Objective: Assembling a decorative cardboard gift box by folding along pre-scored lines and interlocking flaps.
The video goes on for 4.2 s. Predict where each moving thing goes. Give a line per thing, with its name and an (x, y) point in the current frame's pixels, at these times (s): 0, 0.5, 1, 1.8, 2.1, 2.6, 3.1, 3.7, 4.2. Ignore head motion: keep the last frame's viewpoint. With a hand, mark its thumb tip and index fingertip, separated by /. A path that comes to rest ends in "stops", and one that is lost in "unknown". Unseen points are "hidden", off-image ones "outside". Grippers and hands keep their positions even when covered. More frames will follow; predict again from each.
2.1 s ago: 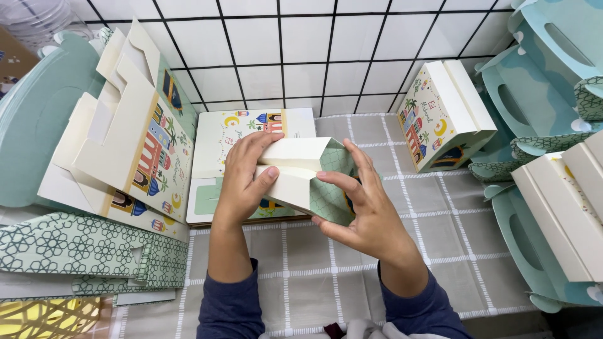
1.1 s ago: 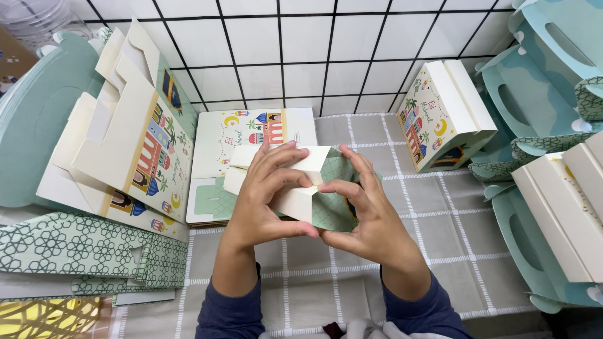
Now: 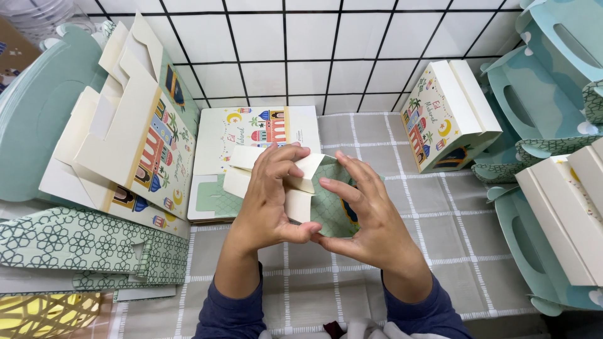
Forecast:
cream and green Eid Mubarak gift box: (306, 191) (307, 191) (305, 186) (307, 184) (314, 196) (312, 193) (310, 191) (309, 192) (317, 182)
left hand: (327, 228)/(302, 175) (325, 234)/(302, 182) (325, 225)/(307, 184) (321, 214)/(308, 170) (282, 171)/(307, 152) (287, 171)/(302, 154) (298, 178)/(302, 156) (299, 179)/(303, 158) (311, 174)/(315, 136)
right hand: (312, 234)/(318, 180) (312, 229)/(318, 181) (314, 226)/(320, 186) (310, 225)/(334, 160) (321, 214)/(341, 159) (339, 185)/(336, 151) (338, 183)/(335, 148) (336, 183)/(333, 149) (310, 216)/(341, 142)

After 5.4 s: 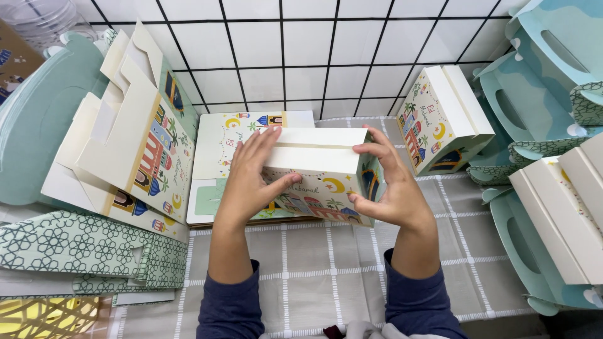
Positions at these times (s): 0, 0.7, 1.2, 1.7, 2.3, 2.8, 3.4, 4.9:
cream and green Eid Mubarak gift box: (318, 175) (320, 167) (317, 176) (319, 175) (317, 175) (335, 171) (334, 172) (330, 174)
left hand: (305, 177)/(281, 129) (296, 202)/(262, 121) (336, 217)/(323, 181) (337, 215)/(331, 180) (327, 187)/(329, 179) (294, 153)/(296, 151) (290, 149)/(291, 145) (283, 150)/(280, 123)
right hand: (352, 201)/(356, 147) (348, 199)/(355, 139) (340, 208)/(345, 146) (339, 206)/(347, 146) (332, 206)/(340, 147) (314, 171)/(316, 144) (307, 173)/(309, 145) (339, 188)/(335, 138)

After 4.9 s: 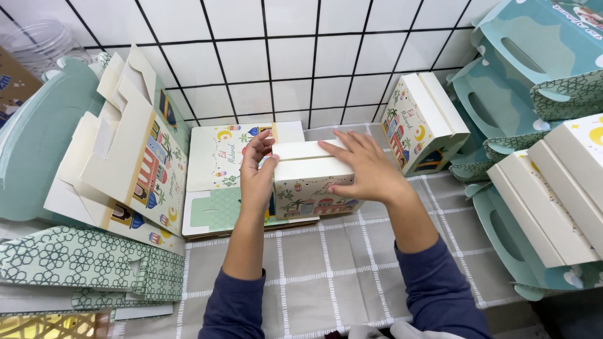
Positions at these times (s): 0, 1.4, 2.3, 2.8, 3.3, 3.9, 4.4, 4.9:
cream and green Eid Mubarak gift box: (318, 179) (453, 56) (472, 67) (470, 69) (470, 66) (464, 59) (462, 65) (459, 67)
left hand: (273, 159)/(268, 134) (287, 152)/(269, 131) (292, 155)/(268, 134) (295, 157)/(270, 136) stops
right hand: (328, 192)/(321, 145) (442, 40)/(497, 10) (395, 102)/(392, 94) (388, 154)/(390, 137) (384, 154)/(383, 134) (413, 117)/(457, 94) (426, 119)/(485, 111) (426, 118)/(484, 114)

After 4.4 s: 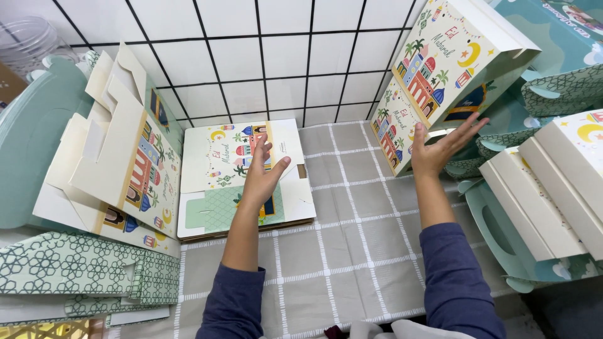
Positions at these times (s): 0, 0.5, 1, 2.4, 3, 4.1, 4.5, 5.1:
left hand: (289, 159)/(263, 136) (290, 160)/(264, 137) (291, 162)/(266, 138) (293, 163)/(268, 138) (272, 187)/(256, 169) (260, 199)/(256, 192) (260, 203)/(256, 194) (262, 204)/(257, 195)
right hand: (419, 119)/(477, 112) (419, 118)/(476, 114) (424, 120)/(481, 113) (414, 123)/(466, 116) (339, 177)/(361, 153) (352, 169)/(372, 151) (349, 170)/(352, 160) (304, 209)/(306, 187)

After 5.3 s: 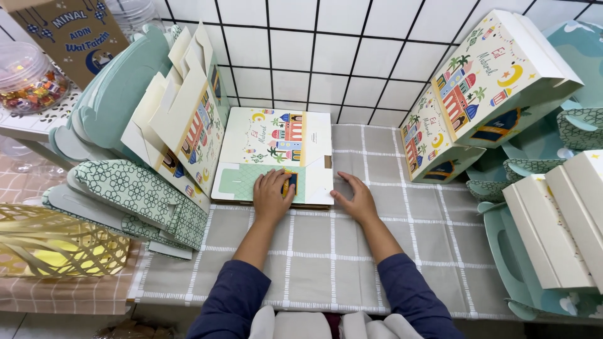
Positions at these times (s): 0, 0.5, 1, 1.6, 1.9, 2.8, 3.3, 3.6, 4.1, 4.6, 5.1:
cream and green Eid Mubarak box blank: (274, 154) (274, 154) (274, 154) (274, 154) (277, 156) (275, 143) (277, 156) (288, 162) (292, 167) (293, 153) (282, 154)
left hand: (292, 185)/(290, 177) (292, 186)/(289, 177) (298, 207)/(292, 179) (300, 205)/(293, 178) (302, 206)/(292, 172) (295, 197)/(289, 166) (293, 193)/(291, 184) (309, 210)/(303, 186) (322, 220)/(312, 187) (320, 209)/(310, 180) (313, 209)/(302, 179)
right hand: (331, 193)/(338, 174) (347, 178)/(348, 172) (331, 184)/(342, 164) (323, 192)/(330, 169) (328, 181)/(333, 167) (334, 194)/(325, 170) (327, 222)/(320, 201) (333, 219)/(333, 198) (336, 203)/(338, 180) (338, 181)/(354, 159) (325, 201)/(332, 177)

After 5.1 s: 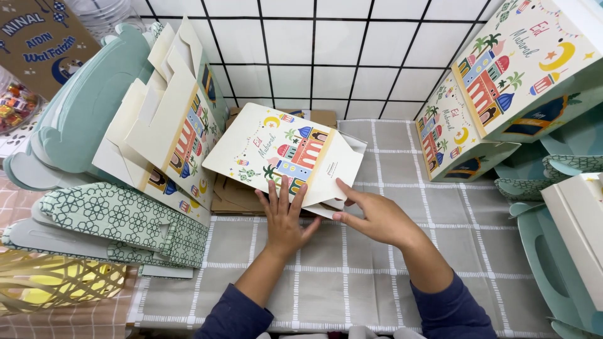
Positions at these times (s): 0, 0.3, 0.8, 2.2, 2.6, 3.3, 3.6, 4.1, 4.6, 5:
cream and green Eid Mubarak box blank: (285, 158) (290, 153) (298, 147) (294, 156) (289, 167) (304, 162) (304, 146) (306, 140) (277, 176) (300, 172)
left hand: (321, 217)/(308, 186) (327, 221)/(305, 190) (324, 214)/(300, 179) (316, 210)/(298, 192) (307, 208)/(292, 206) (311, 203)/(305, 201) (317, 208)/(310, 184) (307, 207)/(292, 170) (225, 177)/(250, 170) (262, 182)/(240, 163)
right hand: (334, 213)/(341, 183) (336, 217)/(343, 182) (352, 208)/(361, 168) (350, 218)/(352, 189) (362, 185)/(371, 157) (366, 181)/(369, 149) (363, 188)/(360, 164) (325, 230)/(317, 200) (321, 276)/(303, 255) (347, 175)/(349, 157)

